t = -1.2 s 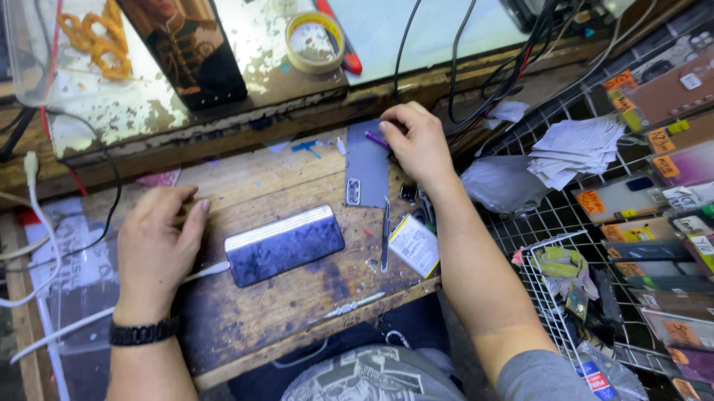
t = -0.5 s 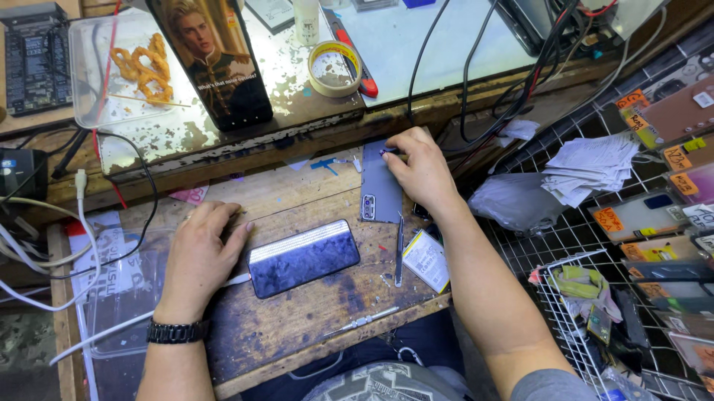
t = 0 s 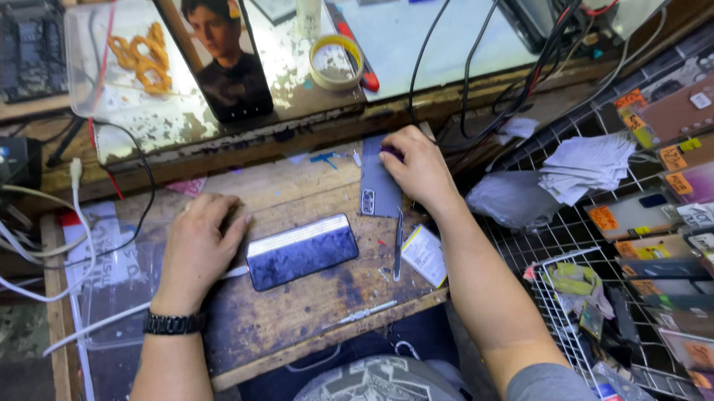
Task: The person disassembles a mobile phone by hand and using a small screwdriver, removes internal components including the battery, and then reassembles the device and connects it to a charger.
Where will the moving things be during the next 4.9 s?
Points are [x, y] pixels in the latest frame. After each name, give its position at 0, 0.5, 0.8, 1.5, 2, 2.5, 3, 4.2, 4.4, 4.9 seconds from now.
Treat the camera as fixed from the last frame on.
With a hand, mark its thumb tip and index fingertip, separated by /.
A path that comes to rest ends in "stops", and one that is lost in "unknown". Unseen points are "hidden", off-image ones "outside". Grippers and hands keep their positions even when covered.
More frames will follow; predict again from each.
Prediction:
small purple screwdriver: [390, 151] [387, 163] [385, 166] [377, 162] [376, 171] [375, 170] [374, 166] [375, 171] stops
right hand: [383, 159]/[385, 148] [377, 165]/[379, 152] [376, 169]/[378, 157] [371, 174]/[372, 161] [370, 176]/[370, 163] stops

